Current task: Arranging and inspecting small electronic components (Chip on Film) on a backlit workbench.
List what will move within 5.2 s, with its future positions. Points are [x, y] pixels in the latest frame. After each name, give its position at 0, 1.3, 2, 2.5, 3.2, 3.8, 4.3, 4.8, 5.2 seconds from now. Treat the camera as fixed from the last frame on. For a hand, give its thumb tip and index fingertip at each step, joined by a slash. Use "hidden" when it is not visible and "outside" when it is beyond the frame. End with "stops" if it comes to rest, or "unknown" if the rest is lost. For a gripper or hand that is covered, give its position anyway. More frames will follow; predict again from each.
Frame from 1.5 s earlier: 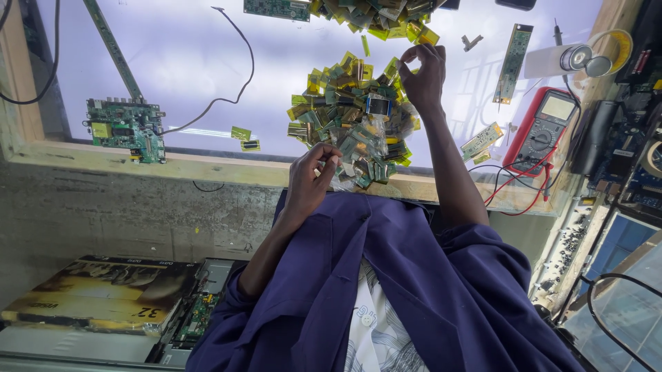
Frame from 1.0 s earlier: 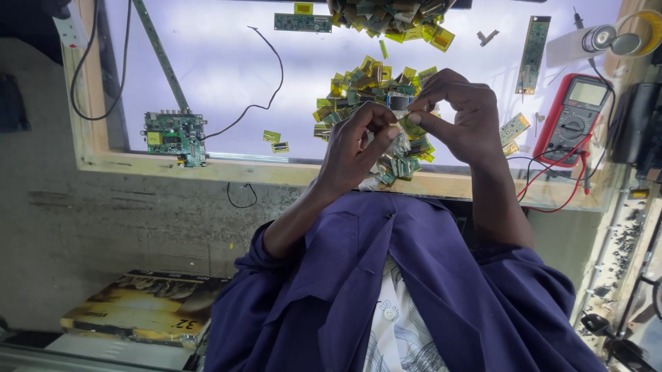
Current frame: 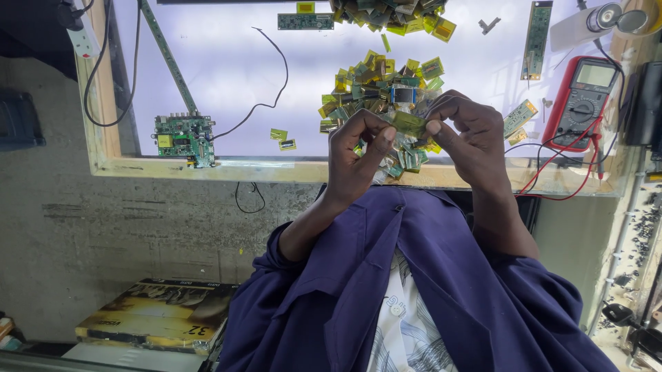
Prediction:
olive-yellow film chip: [410, 124] [428, 49] [429, 56] [429, 56] hidden hidden hidden hidden hidden
yellow film chip: hidden [428, 28] [430, 36] [437, 40] [437, 36] [422, 51] [428, 71] [415, 85] [398, 94]
left hand: [390, 129]/[392, 138] [365, 139]/[368, 134] [368, 139]/[371, 130] [368, 136]/[371, 128] [367, 134]/[371, 127] [369, 137]/[371, 127] [379, 133]/[385, 130] [384, 130]/[393, 125] [387, 151]/[388, 152]
right hand: [428, 121]/[427, 130] [423, 69]/[426, 54] [426, 62]/[432, 41] [435, 71]/[439, 50] [422, 49]/[431, 42] [426, 55]/[426, 63] [427, 64]/[432, 77] [418, 79]/[418, 90] [409, 86]/[413, 95]

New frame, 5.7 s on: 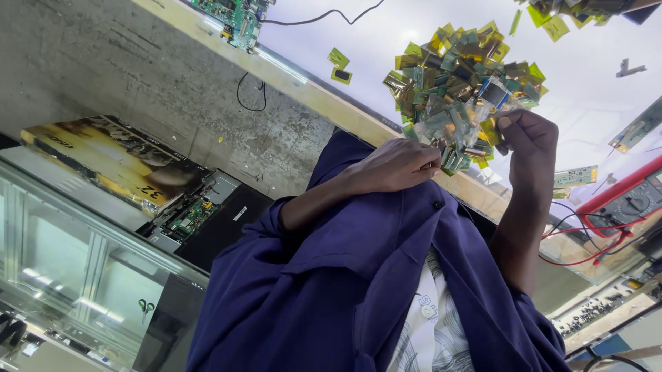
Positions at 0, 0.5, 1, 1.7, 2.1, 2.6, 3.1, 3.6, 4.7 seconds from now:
yellow film chip: [492, 130] [481, 110] [512, 70] [543, 44] [550, 50] [550, 50] [552, 54] hidden hidden
yellow-green film chip: hidden hidden [550, 13] [550, 13] [531, 24] [528, 49] [518, 50] hidden hidden
left hand: [434, 171]/[431, 172] [433, 171]/[430, 170] [435, 169]/[435, 165] stops
right hand: [501, 122]/[497, 130] [491, 104]/[485, 116] [513, 74]/[511, 67] [526, 66]/[536, 43] [516, 65]/[516, 39] [521, 83]/[519, 62] [519, 78]/[533, 56] [501, 55]/[528, 21] [510, 52]/[525, 40]

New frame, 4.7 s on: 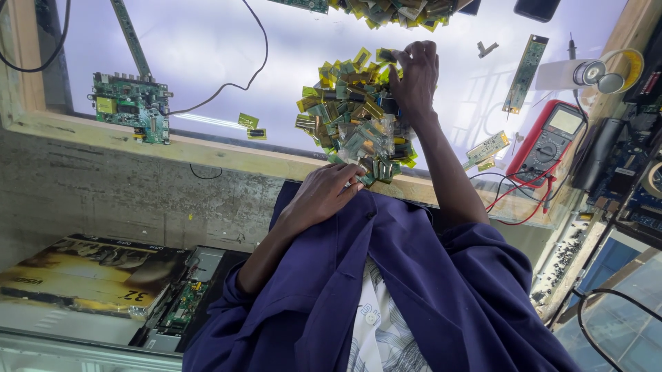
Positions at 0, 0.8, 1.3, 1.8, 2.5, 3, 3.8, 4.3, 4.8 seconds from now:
yellow and grey film chip: hidden hidden hidden hidden hidden [374, 36] [382, 47] [397, 80] [410, 124]
right hand: [391, 63]/[397, 50] [398, 66]/[399, 73] [375, 49]/[380, 24] [379, 54]/[381, 29] [378, 64]/[378, 48] [376, 67]/[374, 45] [381, 56]/[389, 42] [404, 90]/[411, 97] [416, 131]/[416, 141]

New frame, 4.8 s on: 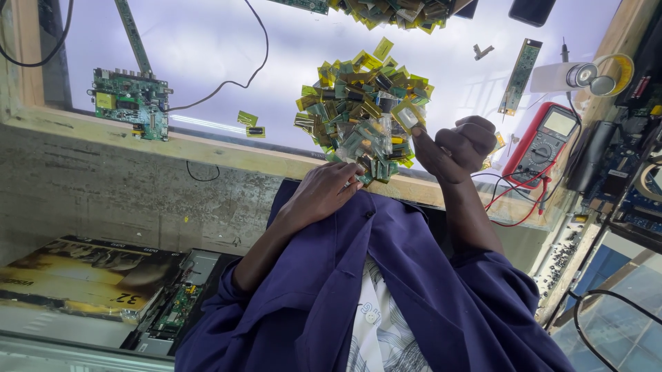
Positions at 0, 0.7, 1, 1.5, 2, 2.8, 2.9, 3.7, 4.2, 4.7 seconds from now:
yellow and grey film chip: [410, 116] [386, 42] hidden hidden hidden hidden hidden hidden hidden hidden
small clear plastic bag: hidden hidden hidden [390, 39] [380, 108] [358, 127] stops
left hand: [360, 183]/[356, 179] [359, 180]/[359, 173] [356, 180]/[356, 172] [361, 177]/[364, 173] [341, 112]/[353, 100] [327, 121]/[323, 100] [328, 121]/[320, 98] [335, 130]/[336, 115] [337, 133]/[341, 125] [334, 100]/[335, 82]
right hand: [415, 124]/[416, 134] [381, 41]/[384, 39] [386, 24]/[382, 34] [420, 50]/[418, 55] [403, 137]/[404, 138] [391, 97]/[393, 101] [380, 79]/[377, 81] [374, 61]/[373, 72] [371, 64]/[378, 80] [374, 61]/[379, 46]

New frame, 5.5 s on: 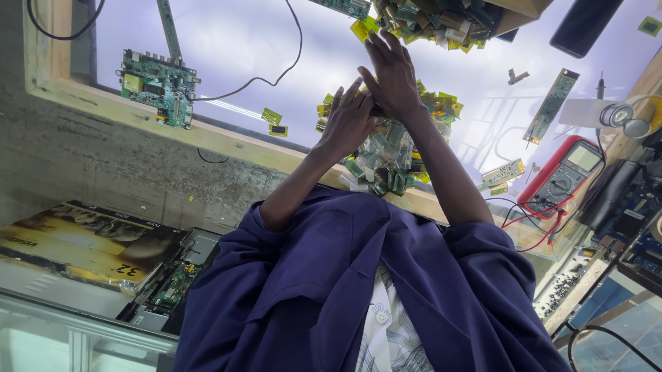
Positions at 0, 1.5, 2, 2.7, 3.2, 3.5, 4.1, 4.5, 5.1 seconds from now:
yellow film chip: [361, 31] [375, 53] [390, 66] hidden hidden hidden hidden hidden hidden
left hand: [374, 119]/[373, 100] [363, 104]/[364, 85] [365, 108]/[365, 86] [370, 122]/[371, 98] [368, 167]/[378, 155] [370, 168]/[378, 157] stops
right hand: [360, 66]/[366, 39] [378, 85]/[381, 64] [402, 92]/[398, 76] [378, 74]/[390, 44] [375, 98]/[383, 76] [384, 87]/[395, 68] [384, 71]/[397, 48] [382, 90]/[391, 72] [367, 73]/[380, 46]

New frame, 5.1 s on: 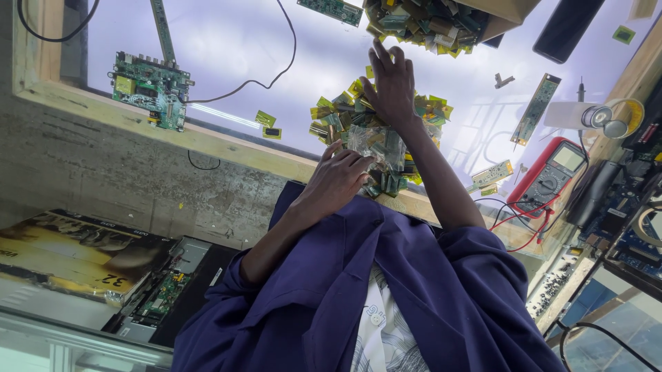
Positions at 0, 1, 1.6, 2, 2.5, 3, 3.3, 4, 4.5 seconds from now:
yellow film chip with dark strip: hidden hidden [378, 50] [383, 67] [387, 65] stops
pale grey film chip: hidden hidden [387, 32] [387, 32] [387, 32] [380, 33] [385, 40] [399, 122] [395, 144]
grey-green film chip: hidden hidden hidden hidden hidden hidden hidden [382, 96] [374, 124]
left hand: [362, 172]/[374, 161] [363, 174]/[374, 162] [365, 175]/[373, 164] [364, 175]/[374, 164] [367, 179]/[372, 165] [362, 176]/[371, 164] [363, 177]/[374, 164] [357, 156]/[361, 147] [364, 132]/[365, 135]
right hand: [361, 76]/[373, 51] [359, 73]/[369, 49] [378, 64]/[380, 48] [385, 71]/[382, 74] [387, 87]/[380, 80] [395, 40]/[382, 32] [400, 49]/[398, 43] [409, 118]/[404, 119] [404, 140]/[403, 140]

